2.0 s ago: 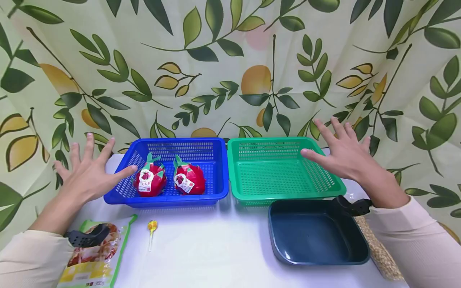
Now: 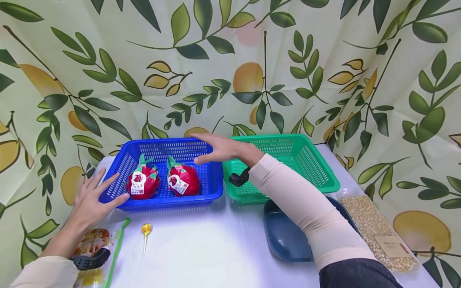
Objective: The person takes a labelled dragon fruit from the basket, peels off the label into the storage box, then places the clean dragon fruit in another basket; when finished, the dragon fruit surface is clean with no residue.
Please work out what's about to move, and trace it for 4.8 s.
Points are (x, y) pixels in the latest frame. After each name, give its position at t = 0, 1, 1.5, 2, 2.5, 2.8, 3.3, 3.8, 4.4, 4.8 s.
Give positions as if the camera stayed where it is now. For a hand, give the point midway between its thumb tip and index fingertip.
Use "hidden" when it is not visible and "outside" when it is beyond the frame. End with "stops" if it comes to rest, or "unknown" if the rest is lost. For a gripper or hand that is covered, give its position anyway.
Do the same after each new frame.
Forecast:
red dragon fruit: (184, 179) (184, 179) (184, 179) (185, 178) (186, 173) (185, 164) (196, 154) (200, 183) (204, 226) (207, 241)
white fruit label sticker: (178, 184) (178, 184) (177, 183) (180, 181) (182, 172) (184, 159) (200, 149) (209, 177) (215, 223) (216, 240)
right hand: (192, 147) (175, 161) (176, 176) (178, 174) (181, 165) (182, 154) (196, 142) (202, 169) (209, 214) (213, 231)

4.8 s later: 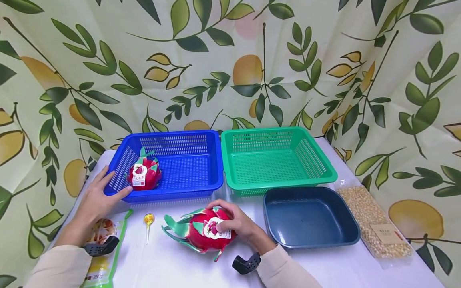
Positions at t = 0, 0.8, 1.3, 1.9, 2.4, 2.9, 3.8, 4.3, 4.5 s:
white fruit label sticker: (217, 229) (222, 228) (221, 227) (219, 227) (221, 227) (221, 227) (224, 229) (234, 225) (241, 210)
left hand: (119, 179) (188, 216) (216, 234) stops
right hand: (213, 220) (218, 221) (218, 219) (217, 209) (209, 215) (214, 226) (221, 227) (234, 216) (243, 204)

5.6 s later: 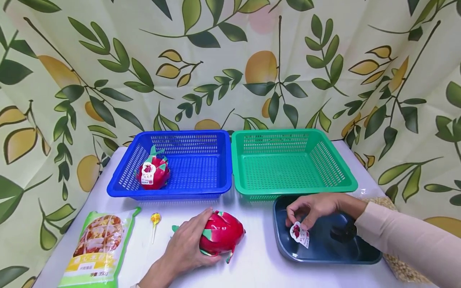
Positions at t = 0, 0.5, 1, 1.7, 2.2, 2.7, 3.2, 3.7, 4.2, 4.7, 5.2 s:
red dragon fruit: (218, 234) (218, 234) (218, 233) (218, 234) (218, 234) (219, 235) (219, 234) (224, 215) (262, 176) (279, 166) (298, 167)
white fruit label sticker: (300, 234) (292, 229) stops
left hand: (220, 236) (219, 236) (220, 236) (219, 237) (221, 236) (220, 237) (220, 238) (223, 216) (262, 176) (281, 164) (300, 163)
right hand: (302, 229) (296, 228) (292, 231) (288, 224) (299, 216) (329, 186) (344, 181) (346, 190) (349, 191) (351, 193) (352, 191)

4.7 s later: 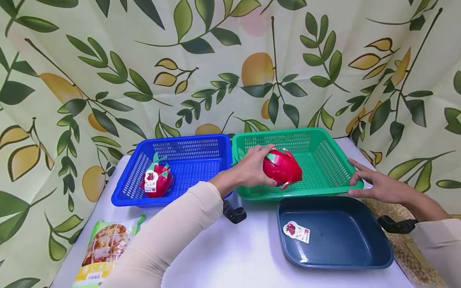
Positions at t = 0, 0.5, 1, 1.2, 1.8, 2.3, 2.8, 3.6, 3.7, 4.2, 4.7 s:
red dragon fruit: (279, 168) (300, 168) (318, 173) (321, 173) (321, 175) (312, 174) stops
left hand: (280, 166) (302, 163) (319, 171) (322, 171) (323, 173) (321, 166) (278, 165) (154, 170) (145, 172) (127, 178) (128, 184)

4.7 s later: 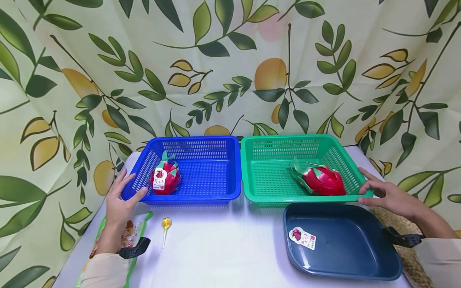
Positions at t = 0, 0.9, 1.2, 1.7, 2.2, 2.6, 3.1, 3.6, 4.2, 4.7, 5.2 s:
right hand: (365, 199) (333, 172) (304, 166) (263, 157) (221, 152) (193, 157) (174, 164) (167, 171) (169, 172) stops

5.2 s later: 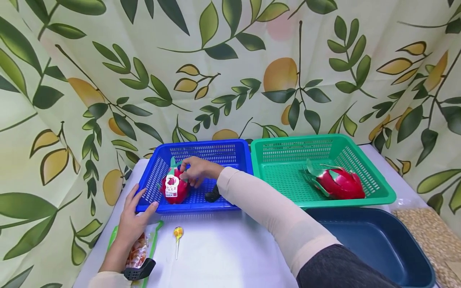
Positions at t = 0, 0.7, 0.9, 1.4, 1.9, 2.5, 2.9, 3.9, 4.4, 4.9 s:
red dragon fruit: (174, 186) (190, 187) (196, 185) (197, 185) (190, 187) (190, 188) (198, 177) (235, 224) (243, 252) (247, 260)
right hand: (180, 177) (197, 175) (199, 170) (196, 178) (193, 182) (193, 188) (200, 176) (235, 223) (244, 257) (250, 262)

